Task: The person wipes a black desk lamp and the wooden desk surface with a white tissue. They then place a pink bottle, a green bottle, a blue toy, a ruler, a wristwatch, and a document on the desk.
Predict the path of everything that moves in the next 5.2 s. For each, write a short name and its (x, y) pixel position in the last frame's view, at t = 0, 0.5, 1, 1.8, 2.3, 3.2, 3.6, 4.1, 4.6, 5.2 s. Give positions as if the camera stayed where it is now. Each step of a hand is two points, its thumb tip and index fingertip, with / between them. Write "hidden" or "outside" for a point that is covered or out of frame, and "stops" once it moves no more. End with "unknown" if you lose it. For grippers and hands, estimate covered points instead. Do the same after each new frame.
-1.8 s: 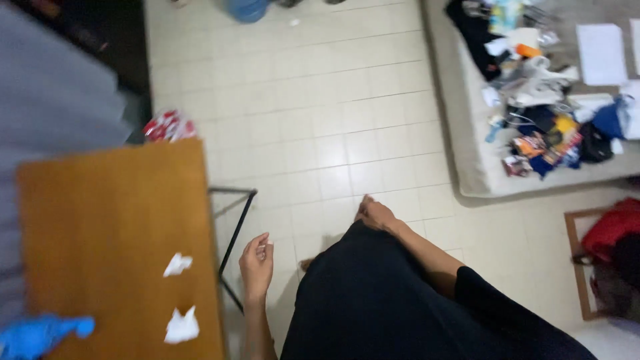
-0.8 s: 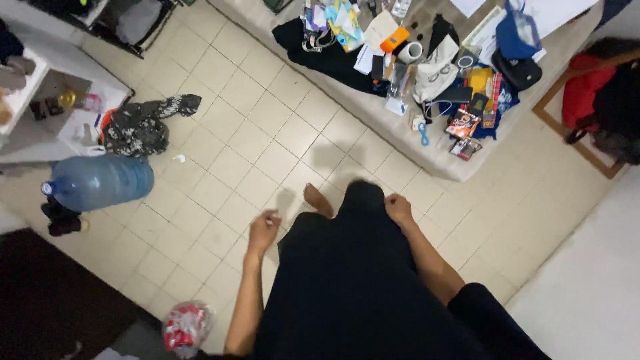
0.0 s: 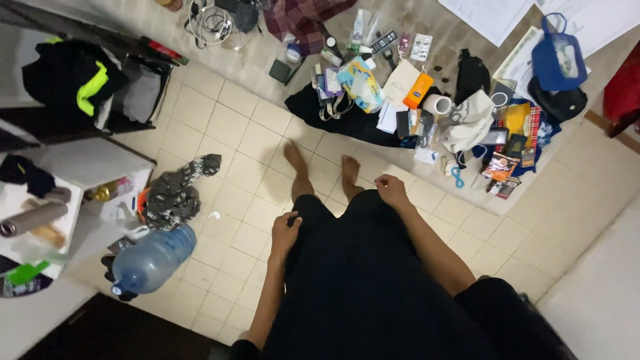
black wristwatch with white face: (331, 42) (331, 42) (331, 42) (325, 26) (328, 111) outside outside outside outside outside
left hand: (301, 217)/(298, 212) (277, 188)/(273, 185) (283, 182)/(276, 176) (279, 174)/(274, 167) (289, 121)/(295, 124) outside outside outside outside outside
right hand: (378, 181)/(375, 179) (327, 119)/(327, 117) (330, 48)/(330, 37) (326, 30)/(329, 29) (326, 114)/(334, 105) outside outside outside outside outside

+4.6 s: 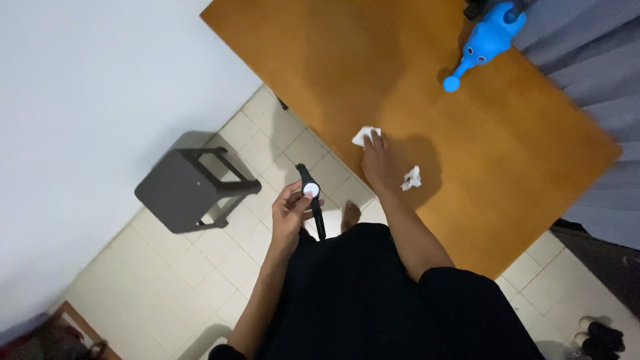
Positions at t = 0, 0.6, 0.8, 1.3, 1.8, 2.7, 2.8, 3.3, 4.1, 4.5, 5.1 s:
black wristwatch with white face: (311, 190) (283, 113) (294, 105) (339, 87) (359, 78) (383, 37) (387, 31) (392, 32) (392, 32) hidden hidden
larger white tissue: (365, 136) (294, 107) (300, 110) (331, 77) (369, 85) (394, 32) (392, 33) (383, 71) (364, 122) hidden hidden
left hand: (311, 193)/(307, 178) (284, 118)/(289, 104) (294, 119)/(298, 101) (332, 89)/(337, 80) (351, 84)/(353, 77) (364, 74)/(365, 66) (368, 65)/(370, 58) (349, 80)/(359, 67) (336, 241)/(341, 240) (339, 315)/(341, 312) outside
right hand: (367, 148)/(365, 137) (291, 105)/(286, 106) (301, 101)/(298, 114) (329, 101)/(337, 77) (366, 79)/(366, 78) (385, 36)/(395, 37) (385, 44)/(397, 40) (357, 97)/(375, 89) (311, 278)/(315, 277) (237, 318)/(238, 313) (164, 298)/(170, 289)

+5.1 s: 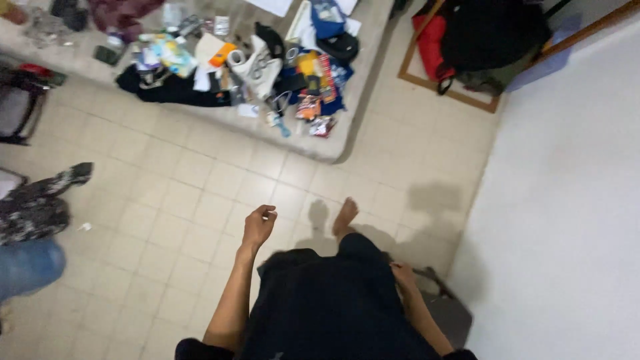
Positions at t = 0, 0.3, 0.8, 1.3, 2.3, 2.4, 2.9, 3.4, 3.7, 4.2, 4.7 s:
stack of printed documents: hidden outside outside outside outside outside (358, 77) (349, 207) (310, 285) outside outside
left hand: (274, 216)/(274, 211) (334, 175)/(333, 172) (348, 77)/(347, 78) (357, 48)/(357, 54) outside outside (389, 60)/(388, 71) (383, 214)/(389, 217) (333, 300)/(340, 297) outside outside
right hand: (389, 268)/(388, 267) (438, 191)/(435, 191) (424, 66)/(420, 68) outside outside outside (366, 29)/(362, 30) (352, 189)/(345, 187) (302, 275)/(294, 276) outside outside

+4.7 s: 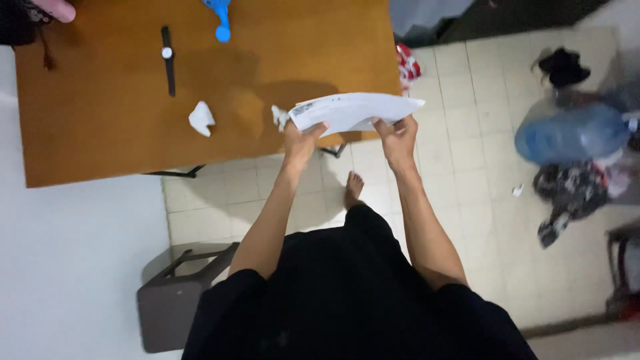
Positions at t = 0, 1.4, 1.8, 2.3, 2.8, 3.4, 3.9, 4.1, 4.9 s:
stack of printed documents: (355, 112) (328, 11) outside outside outside outside outside hidden hidden
left hand: (331, 124)/(314, 114) (307, 33)/(294, 27) (306, 19)/(292, 12) (310, 26)/(298, 14) (316, 28)/(300, 13) (318, 102)/(317, 90) (378, 232)/(382, 227) (380, 290)/(385, 285) outside
right hand: (376, 124)/(383, 110) (358, 18)/(365, 8) outside outside (360, 23)/(370, 2) (377, 128)/(380, 122) (355, 295)/(355, 293) (334, 347)/(331, 342) outside

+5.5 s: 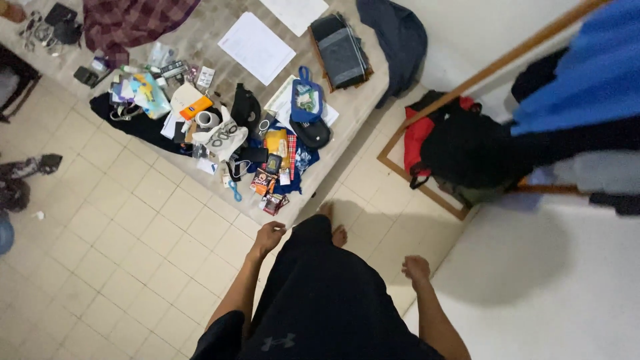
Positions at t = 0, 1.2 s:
left hand: (285, 227)/(285, 224) (284, 67)/(279, 69)
right hand: (404, 258)/(405, 260) (302, 44)/(300, 43)

